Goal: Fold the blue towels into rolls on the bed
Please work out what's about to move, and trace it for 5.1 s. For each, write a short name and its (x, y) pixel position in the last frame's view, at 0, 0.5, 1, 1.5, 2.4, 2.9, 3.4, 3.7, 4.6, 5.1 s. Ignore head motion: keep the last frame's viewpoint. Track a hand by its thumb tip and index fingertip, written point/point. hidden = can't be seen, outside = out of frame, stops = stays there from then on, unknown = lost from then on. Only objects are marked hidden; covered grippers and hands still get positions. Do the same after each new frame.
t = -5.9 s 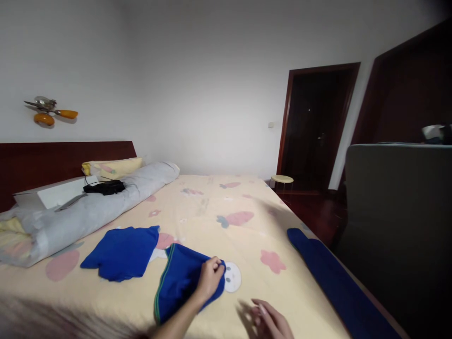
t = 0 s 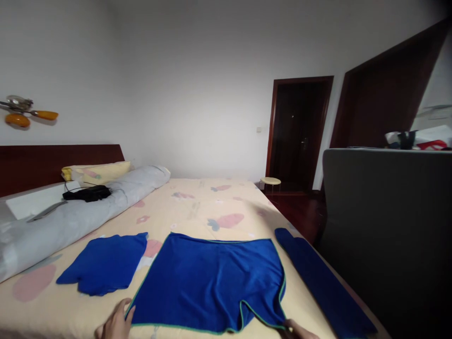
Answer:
blue towel with green trim: (213, 281) (218, 287) (217, 280) (217, 280) (217, 280) (218, 272) (218, 272) (217, 269) (216, 274) (216, 274)
left hand: (130, 308)/(131, 303) (120, 313)/(121, 313) (152, 291)/(156, 281) (205, 252)/(204, 244) (170, 243)/(168, 239) (169, 244)/(170, 239) (168, 243)/(171, 234) (166, 239)/(168, 230) (211, 246)/(211, 238) (172, 245)/(169, 237)

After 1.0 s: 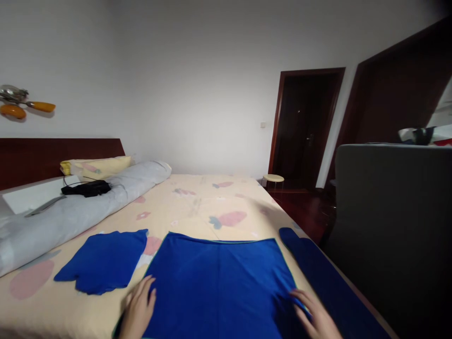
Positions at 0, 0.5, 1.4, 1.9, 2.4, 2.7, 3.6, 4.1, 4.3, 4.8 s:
blue towel with green trim: (219, 285) (219, 285) (219, 285) (219, 271) (219, 271) (219, 268) (217, 272) stops
left hand: (151, 290)/(156, 279) (206, 251)/(206, 242) (170, 240)/(169, 236) (170, 241)/(171, 236) (168, 240)/(172, 231) (167, 236)/(169, 227) (212, 244)/(212, 236) (172, 242)/(170, 234) (197, 249)/(197, 237) (168, 266)/(164, 254)
right hand: (281, 299)/(275, 287) (234, 252)/(235, 244) (271, 243)/(271, 244) (274, 241)/(269, 237) (273, 244)/(268, 238) (270, 236)/(265, 228) (220, 244)/(221, 237) (261, 243)/(266, 236) (236, 247)/(238, 238) (262, 270)/(266, 256)

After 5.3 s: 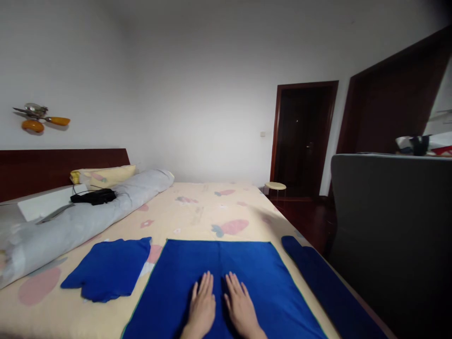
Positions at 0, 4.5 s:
blue towel with green trim: (220, 288) (236, 273)
left hand: (208, 297)/(211, 277) (203, 209)/(203, 207)
right hand: (229, 294)/(228, 276) (289, 272)/(292, 262)

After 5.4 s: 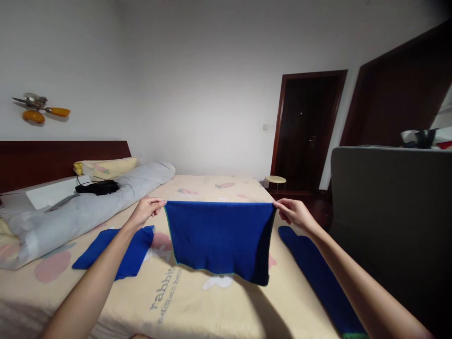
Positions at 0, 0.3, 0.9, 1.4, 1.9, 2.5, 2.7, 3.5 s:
blue towel with green trim: (221, 238) (218, 239) (219, 237) (221, 269) stops
left hand: (167, 203)/(166, 204) (175, 200)/(172, 203) (176, 249)/(174, 248) (165, 300)/(171, 296) (207, 287)/(213, 266) (187, 298)/(184, 278) (191, 296)/(192, 275) (189, 278)/(188, 263)
right hand: (271, 201)/(274, 210) (267, 198)/(271, 206) (269, 245)/(269, 248) (277, 309)/(277, 311) (228, 286)/(222, 268) (251, 297)/(255, 277) (242, 289)/(247, 269) (248, 275)/(249, 260)

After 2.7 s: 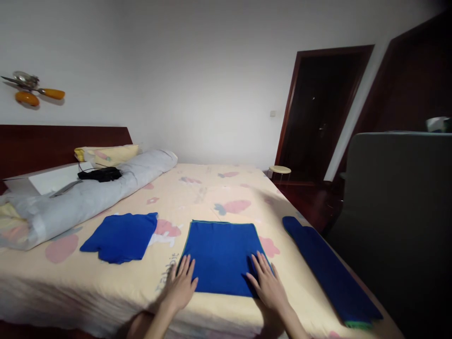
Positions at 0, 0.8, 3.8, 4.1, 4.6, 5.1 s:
left hand: (196, 279)/(196, 260) (193, 263)/(192, 248) (170, 293)/(175, 293) (176, 277)/(175, 279) (171, 275)/(178, 271) (178, 286)/(185, 277)
right hand: (245, 274)/(250, 256) (251, 261)/(252, 248) (282, 294)/(280, 298) (278, 279)/(277, 285) (278, 278)/(275, 279) (271, 290)/(266, 281)

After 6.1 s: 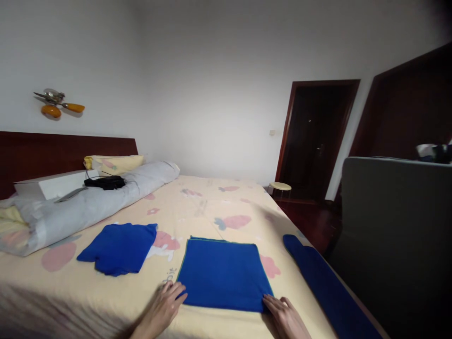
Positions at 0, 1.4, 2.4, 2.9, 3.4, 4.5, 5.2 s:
blue towel with green trim: (223, 273) (223, 266) (224, 274) (223, 275) (224, 279) (224, 278) (224, 288)
left hand: (175, 300)/(189, 296) (176, 287)/(190, 276) (196, 293)/(208, 277) (187, 298)/(195, 277) (170, 293)/(182, 289) (190, 295)/(199, 274) (172, 295)/(181, 286)
right hand: (268, 312)/(260, 302) (263, 295)/(255, 280) (252, 295)/(242, 275) (258, 304)/(252, 283) (273, 300)/(266, 295) (258, 300)/(250, 280) (273, 301)/(266, 295)

